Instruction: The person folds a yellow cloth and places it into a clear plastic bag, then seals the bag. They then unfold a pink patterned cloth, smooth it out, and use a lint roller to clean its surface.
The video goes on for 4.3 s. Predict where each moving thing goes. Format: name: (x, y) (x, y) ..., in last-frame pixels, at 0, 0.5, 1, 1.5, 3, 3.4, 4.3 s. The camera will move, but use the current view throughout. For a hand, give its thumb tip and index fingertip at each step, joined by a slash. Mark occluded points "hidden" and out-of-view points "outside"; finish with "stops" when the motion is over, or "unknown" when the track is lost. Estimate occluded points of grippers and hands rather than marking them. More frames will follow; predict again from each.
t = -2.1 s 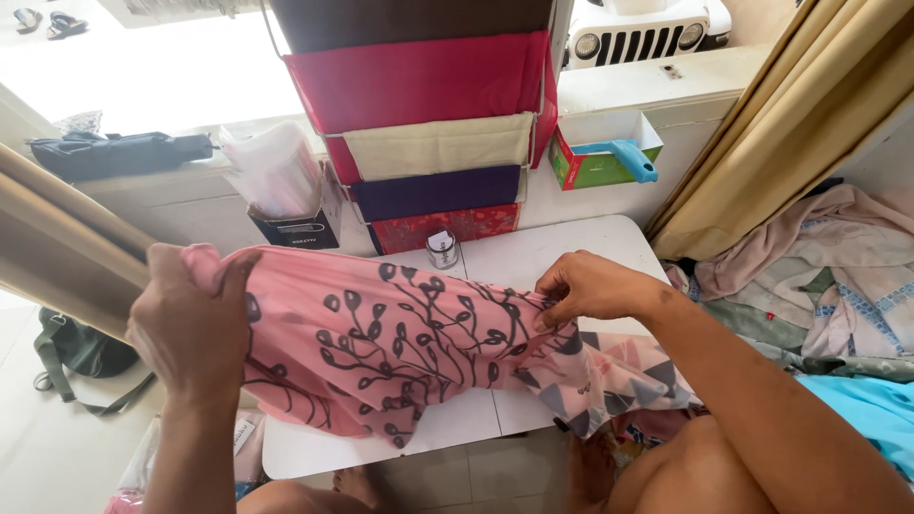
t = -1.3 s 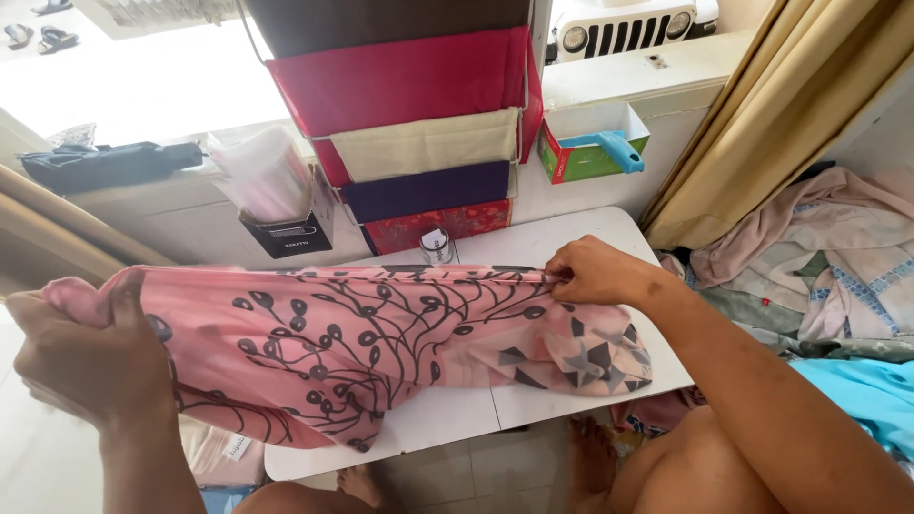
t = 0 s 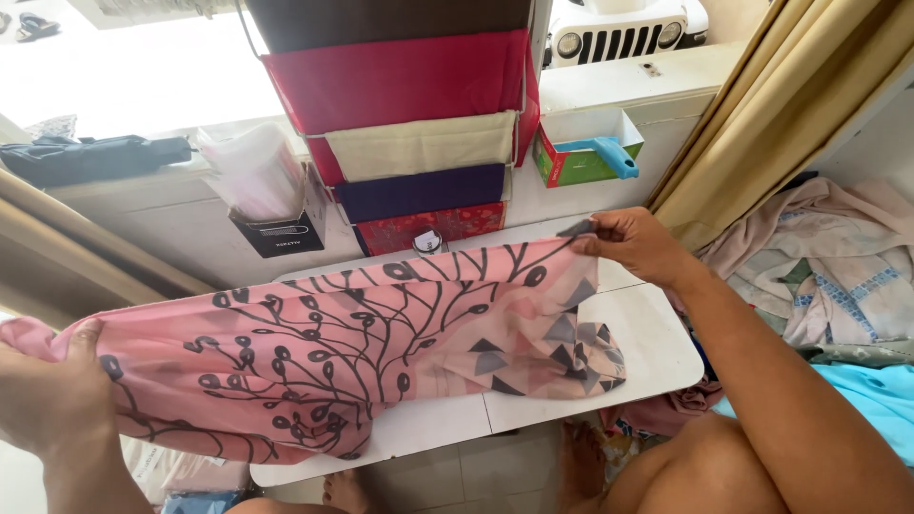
pink patterned cloth: (343, 350) (356, 339) (401, 321) (402, 332) (463, 360) (456, 375) (413, 364)
left hand: (83, 323)/(37, 344) (101, 320)/(53, 348) (188, 322)/(141, 323) (177, 312)/(120, 326) (344, 283)/(336, 283) (379, 280)/(383, 277) (407, 305)/(412, 296)
right hand: (578, 248)/(573, 247) (593, 214)/(589, 204) (675, 178)/(666, 173) (667, 197)/(664, 194) (547, 220)/(553, 212) (470, 251)/(473, 235) (423, 303)/(419, 300)

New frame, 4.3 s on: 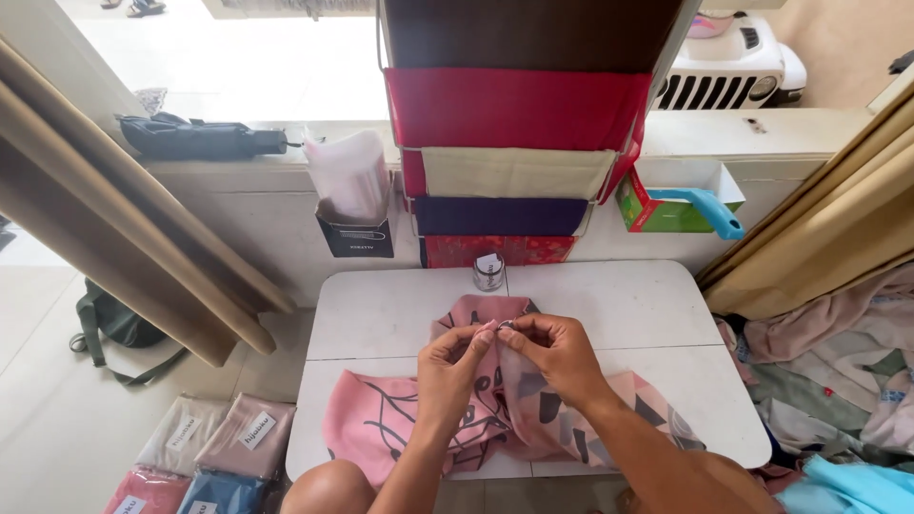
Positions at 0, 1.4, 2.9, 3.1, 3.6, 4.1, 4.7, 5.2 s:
pink patterned cloth: (486, 400) (488, 396) (481, 385) (482, 392) (470, 413) (378, 461) (418, 443) (420, 473)
left hand: (488, 337)/(492, 328) (493, 356)/(491, 357) (492, 436)/(495, 425) (492, 459)/(492, 450) (397, 454)/(391, 443) (38, 469)/(50, 451) (168, 310)/(177, 301) (227, 292)/(240, 290)
right hand: (504, 338)/(499, 333) (498, 347)/(493, 348) (521, 418)/(509, 388) (520, 453)/(506, 427) (508, 485)/(533, 446) (573, 375)/(591, 331) (704, 480)/(715, 474) outside

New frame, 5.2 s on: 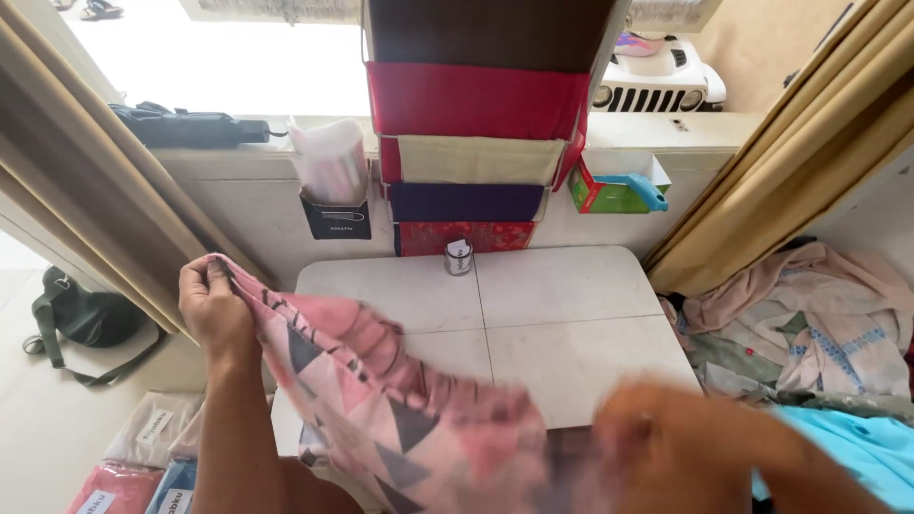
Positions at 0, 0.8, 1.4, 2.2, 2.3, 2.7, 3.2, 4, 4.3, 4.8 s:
pink patterned cloth: (393, 414) (424, 369) (434, 379) (445, 393) (464, 407) (507, 388) (511, 185) (477, 394) (475, 417) (475, 409)
left hand: (210, 267)/(221, 266) (198, 276)/(222, 275) (240, 299)/(249, 306) (235, 323)/(241, 322) (246, 364)/(262, 362) (289, 294)/(294, 288) (223, 103)/(227, 97) (301, 513)/(306, 505) (377, 442)/(387, 410) (383, 392)/(379, 361)
right hand: (631, 429)/(625, 433) (653, 340)/(659, 326) (667, 315)/(669, 313) (678, 351)/(673, 330) (705, 367)/(703, 367) (726, 291)/(743, 302) (787, 102)/(801, 80) (678, 482)/(667, 478) (585, 428)/(578, 384) (558, 362)/(561, 343)

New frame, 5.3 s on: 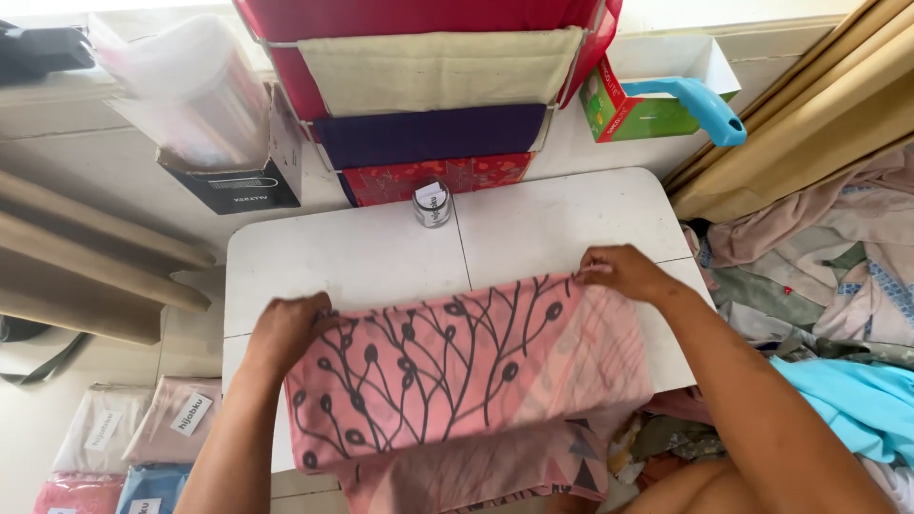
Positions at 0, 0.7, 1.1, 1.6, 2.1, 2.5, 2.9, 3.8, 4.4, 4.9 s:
pink patterned cloth: (464, 378) (459, 333) stops
blue lint roller: (685, 96) (685, 96) (685, 96) (685, 96) (693, 65) (595, 306) (574, 209) (580, 319) (540, 314) (543, 315)
left hand: (334, 319)/(323, 315) (407, 329)/(383, 282) (401, 320)/(365, 265) (391, 289)/(355, 237) (396, 342)/(382, 305) (369, 348)/(354, 306) (360, 344)/(352, 310) (342, 360)/(351, 309) (333, 376)/(343, 300) (333, 350)/(327, 306)
right hand: (580, 278)/(579, 272) (519, 313)/(522, 254) (511, 296)/(523, 235) (525, 199)/(546, 150) (696, 119)/(717, 61) (622, 303)/(620, 286) (587, 243)/(590, 208) (615, 321)/(601, 316) (605, 312)/(555, 301) (592, 315)/(553, 302)

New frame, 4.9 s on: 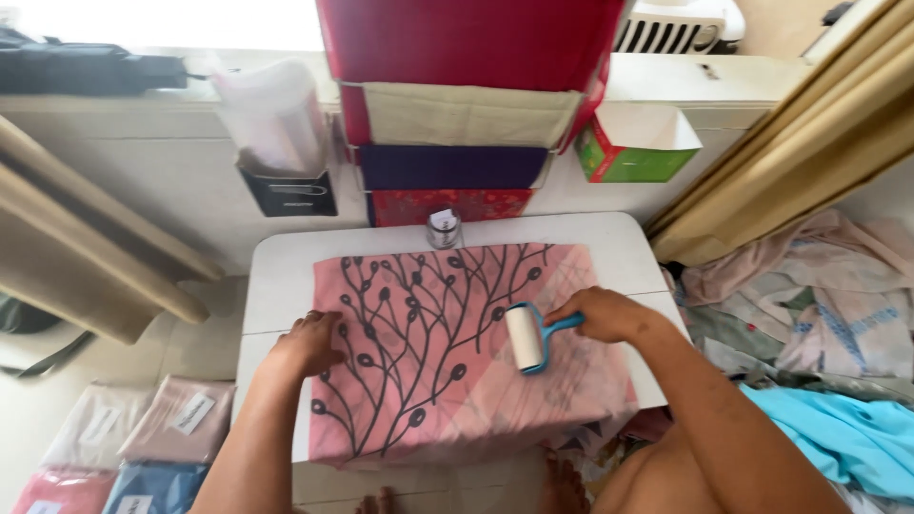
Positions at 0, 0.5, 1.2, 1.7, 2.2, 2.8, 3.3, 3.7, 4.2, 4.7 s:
blue lint roller: (536, 334) (322, 373) (385, 297) (348, 284) (321, 295) (562, 275) (568, 276) (560, 260) (562, 278) (569, 332)
left hand: (339, 359)/(336, 319) (326, 332)/(327, 301) (321, 325)/(310, 296) (291, 316)/(291, 282) (306, 301)/(306, 280) (349, 324)/(346, 290) (346, 340)/(350, 288) (353, 340)/(350, 290) (349, 352)/(350, 293) (348, 386)/(351, 320)
right hand: (579, 334)/(545, 322) (371, 368)/(337, 359) (428, 289)/(398, 283) (395, 277)/(360, 272) (363, 295)/(330, 287) (600, 276)/(573, 266) (589, 288)/(584, 273) (578, 284)/(577, 270) (585, 306)/(586, 296) (597, 342)/(588, 324)

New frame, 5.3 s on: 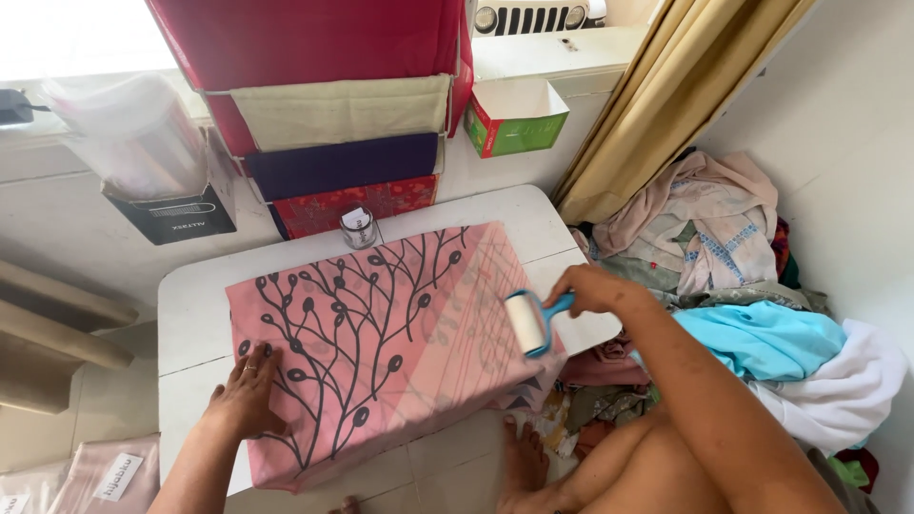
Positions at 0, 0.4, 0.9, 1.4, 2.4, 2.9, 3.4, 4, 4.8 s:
blue lint roller: (537, 320) (513, 313) (477, 257) (473, 275) (370, 280) (444, 378) (383, 296) (339, 335) (369, 431)
left hand: (283, 436)/(275, 348) (303, 400)/(285, 341) (312, 406)/(297, 363) (343, 386)/(326, 344) (301, 421)/(282, 371) (272, 402)/(270, 375) (276, 401)/(267, 374) (271, 415)/(270, 375) (264, 406)/(265, 376)
right hand: (578, 314)/(546, 306) (554, 320)/(529, 306) (485, 286)/(486, 261) (487, 286)/(486, 271) (388, 309)/(379, 283) (465, 406)/(455, 371) (394, 340)/(393, 298) (350, 366)/(350, 336) (379, 480)/(377, 436)

